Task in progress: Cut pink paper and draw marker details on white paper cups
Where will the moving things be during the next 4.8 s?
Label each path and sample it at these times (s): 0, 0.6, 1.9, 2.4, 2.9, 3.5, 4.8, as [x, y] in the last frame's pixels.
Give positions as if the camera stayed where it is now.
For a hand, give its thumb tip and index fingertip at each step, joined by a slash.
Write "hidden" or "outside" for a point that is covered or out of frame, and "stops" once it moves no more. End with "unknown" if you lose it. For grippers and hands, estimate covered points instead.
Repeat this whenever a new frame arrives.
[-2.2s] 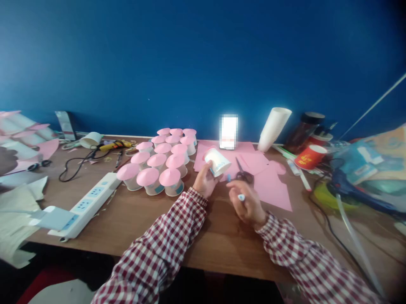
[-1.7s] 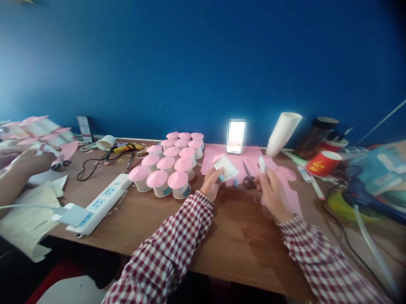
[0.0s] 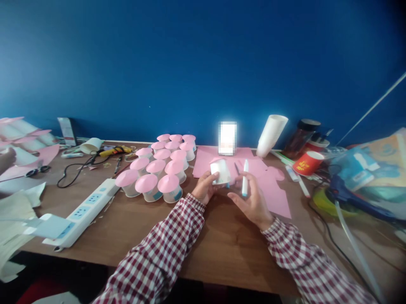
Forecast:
white marker with blue end: [245, 179] [256, 183] [251, 185] [250, 186] [250, 185] [254, 183] [255, 182]
right hand: [229, 192]/[238, 175] [251, 183]/[247, 180] [244, 187]/[241, 183] [244, 187]/[240, 184] [245, 186]/[241, 183] [249, 184]/[244, 182] [251, 182]/[247, 182]

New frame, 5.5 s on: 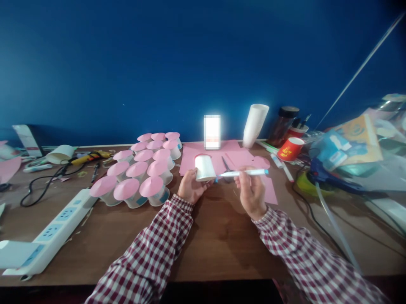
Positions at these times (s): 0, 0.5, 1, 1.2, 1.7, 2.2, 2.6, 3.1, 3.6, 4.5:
right hand: [242, 172]/[236, 172] [240, 174]/[235, 173] [237, 176]/[232, 174] [236, 176]/[232, 175] [235, 177]/[231, 176] [237, 174]/[233, 174] [238, 174]/[233, 174] [238, 173]/[233, 173] [245, 168]/[238, 171] [234, 176]/[230, 175]

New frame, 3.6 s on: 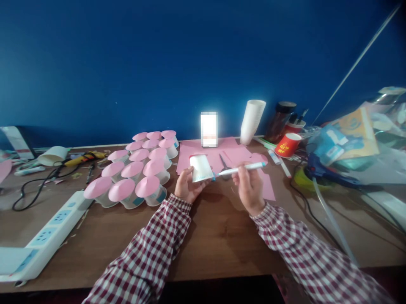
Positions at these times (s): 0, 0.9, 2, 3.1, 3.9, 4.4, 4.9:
right hand: [242, 166]/[235, 168] [232, 174]/[227, 172] stops

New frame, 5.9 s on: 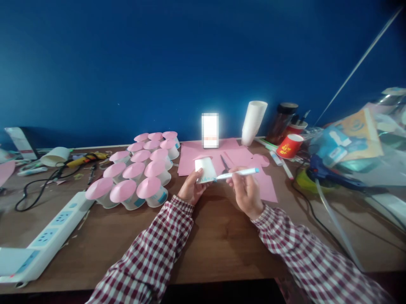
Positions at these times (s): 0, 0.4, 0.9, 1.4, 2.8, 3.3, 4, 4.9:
white marker with blue end: [238, 174] [238, 174] [240, 173] [240, 173] [242, 173] [239, 175] [233, 170] [231, 165]
left hand: [203, 168]/[206, 166] [203, 168]/[206, 165] [202, 169]/[205, 166] [201, 170]/[203, 163] [203, 168]/[206, 165] [207, 170]/[209, 168] [200, 164]/[203, 162] [210, 175]/[204, 168]
right hand: [234, 174]/[230, 174] [235, 174]/[231, 174] [236, 173]/[232, 173] [236, 172]/[233, 174] [237, 173]/[231, 177] [234, 176]/[230, 175] [225, 176]/[225, 164] [235, 171]/[234, 167]

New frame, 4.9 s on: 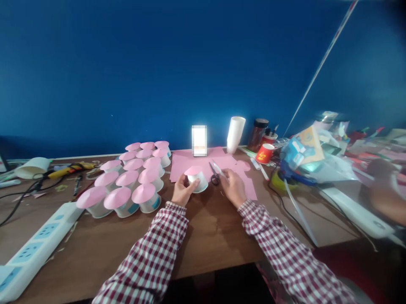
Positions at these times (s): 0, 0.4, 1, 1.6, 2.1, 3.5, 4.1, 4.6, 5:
white paper cup with pink cone top: [197, 178] [196, 185] [196, 191] stops
white marker with blue end: [218, 171] [216, 181] [229, 182] [212, 187] [215, 195] [216, 200] stops
white marker with pink end: [263, 172] [263, 172] [263, 172] [263, 172] [263, 172] [263, 171] [230, 235] [244, 222] [239, 227]
pink marker cap: hidden hidden hidden hidden hidden hidden [210, 217] [177, 223] [226, 234]
left hand: [200, 180]/[194, 173] [203, 190]/[194, 180] [201, 196]/[192, 182] [195, 194]/[183, 180] [188, 189]/[178, 179] [221, 231]/[228, 224] [213, 215]/[223, 209] [175, 221]/[175, 212] [225, 230]/[220, 234]
right hand: [222, 175]/[221, 172] [220, 191]/[220, 187] [231, 187]/[231, 187] [212, 193]/[213, 192] [212, 201]/[216, 197] [262, 178]/[262, 170] [227, 243]/[217, 240] [243, 220]/[237, 231] [223, 244]/[224, 234]

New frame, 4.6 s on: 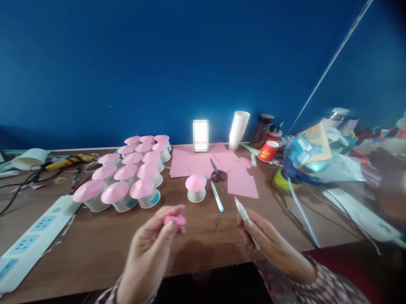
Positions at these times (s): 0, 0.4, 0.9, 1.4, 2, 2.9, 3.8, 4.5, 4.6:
white paper cup with pink cone top: [196, 187] [196, 187] [196, 187] [198, 185] [201, 170] [199, 168] [196, 171] stops
white marker with pink end: [246, 221] [241, 226] [229, 182] [225, 176] [219, 170] [221, 173] [214, 166] [218, 178] [223, 180]
pink marker cap: [175, 221] [227, 233] hidden hidden hidden hidden hidden hidden hidden
left hand: [174, 219]/[174, 209] [226, 228]/[220, 232] [191, 202]/[182, 189] [199, 194]/[194, 179] [203, 172]/[202, 170] [198, 169]/[200, 167] stops
right hand: [245, 219]/[238, 230] [223, 243]/[224, 232] [225, 188]/[226, 186] [221, 181]/[223, 181] [206, 177]/[213, 165] [222, 167]/[213, 170] [217, 173]/[210, 171] [206, 188]/[210, 169] [215, 181]/[208, 179]

